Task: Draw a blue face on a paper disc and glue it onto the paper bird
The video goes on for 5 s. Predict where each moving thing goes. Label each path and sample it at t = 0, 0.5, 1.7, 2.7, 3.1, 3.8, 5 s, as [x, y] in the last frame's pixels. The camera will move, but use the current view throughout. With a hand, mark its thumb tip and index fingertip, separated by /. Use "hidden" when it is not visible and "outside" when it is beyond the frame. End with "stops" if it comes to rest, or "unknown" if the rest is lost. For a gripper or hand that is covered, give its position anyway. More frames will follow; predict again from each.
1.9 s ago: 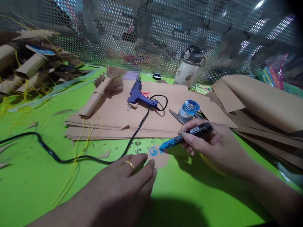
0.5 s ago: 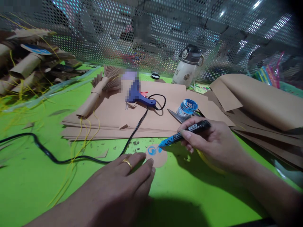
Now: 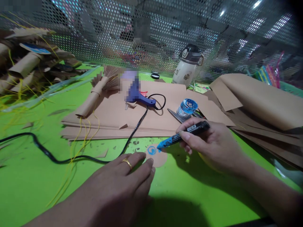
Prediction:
black marker with blue tip: [183, 135] [185, 133] [188, 134] [188, 135] [189, 134] [226, 96] [215, 110]
left hand: [147, 179]/[155, 174] [148, 181]/[155, 174] [145, 184]/[154, 172] [146, 183]/[155, 171] [144, 182]/[153, 171] [153, 187]/[152, 175] [151, 188]/[153, 174]
right hand: [179, 134]/[180, 139] [180, 131]/[182, 136] [183, 131]/[186, 138] [183, 132]/[188, 140] [184, 131]/[189, 139] [226, 90]/[227, 97] [213, 101]/[215, 110]

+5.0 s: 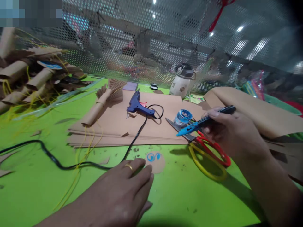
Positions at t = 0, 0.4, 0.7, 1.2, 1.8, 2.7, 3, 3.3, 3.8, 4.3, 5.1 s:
black marker with blue tip: [205, 121] [183, 142] [180, 143] [178, 145] [179, 145] [184, 143] [181, 145] [183, 143] stops
left hand: [150, 195]/[152, 182] [146, 196]/[151, 181] [144, 193]/[152, 181] [144, 191]/[152, 181] [144, 191]/[151, 181] [148, 187]/[154, 182] [147, 188]/[154, 181] [148, 186]/[154, 181] [147, 188]/[155, 181] [146, 190]/[155, 180] [148, 190]/[155, 181]
right hand: [203, 114]/[206, 121] [179, 137]/[181, 142] [175, 140]/[178, 144] [175, 141]/[177, 147] [177, 143]/[178, 148] [180, 141]/[183, 146] [177, 142]/[179, 146] [179, 139]/[183, 146] [179, 137]/[181, 142] [180, 140]/[184, 147] [179, 140]/[181, 145]

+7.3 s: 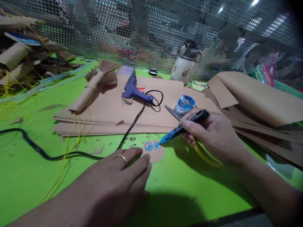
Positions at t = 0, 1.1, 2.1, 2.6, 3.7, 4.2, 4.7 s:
black marker with blue tip: [184, 127] [190, 125] [210, 91] [212, 108] [182, 128] [185, 128] [182, 129]
left hand: [144, 179]/[151, 169] [141, 180]/[150, 168] [151, 183]/[151, 168] [149, 183]/[148, 169] [140, 177]/[152, 168] [142, 179]/[152, 171] [144, 177]/[151, 170]
right hand: [179, 122]/[184, 130] [185, 119]/[190, 126] [208, 86]/[208, 92] [208, 99]/[209, 107] [177, 127]/[179, 132] [180, 125]/[184, 132] [176, 126]/[179, 133]

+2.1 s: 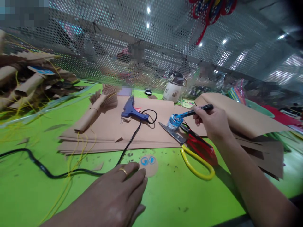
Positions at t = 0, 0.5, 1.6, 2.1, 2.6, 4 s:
black marker with blue tip: [194, 112] [194, 127] [173, 143] [176, 144] [173, 144] [172, 145]
left hand: [148, 196]/[148, 183] [146, 197]/[145, 184] [138, 192]/[148, 183] [140, 193]/[149, 186] stops
right hand: [192, 109]/[193, 112] [190, 120]/[192, 126] [169, 143]/[171, 147] [171, 141]/[175, 147] [168, 142]/[171, 148] [167, 143]/[169, 149]

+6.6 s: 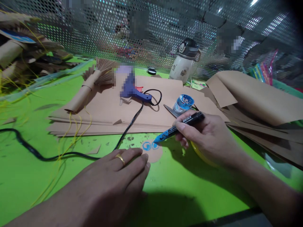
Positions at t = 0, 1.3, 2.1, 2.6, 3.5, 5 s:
black marker with blue tip: [179, 128] [185, 128] [183, 128] [181, 131] stops
right hand: [174, 124]/[177, 132] [180, 124]/[184, 131] [177, 122]/[182, 130] stops

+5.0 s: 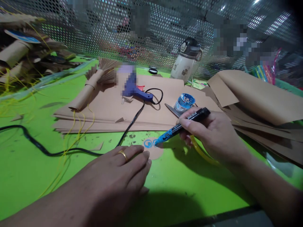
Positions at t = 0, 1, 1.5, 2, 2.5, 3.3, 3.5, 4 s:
right hand: [177, 122]/[182, 130] [173, 125]/[181, 132] [172, 125]/[177, 131] [174, 128]/[179, 133] [174, 126]/[178, 132] [177, 127]/[182, 133] [178, 125]/[184, 130] [176, 125]/[182, 132]

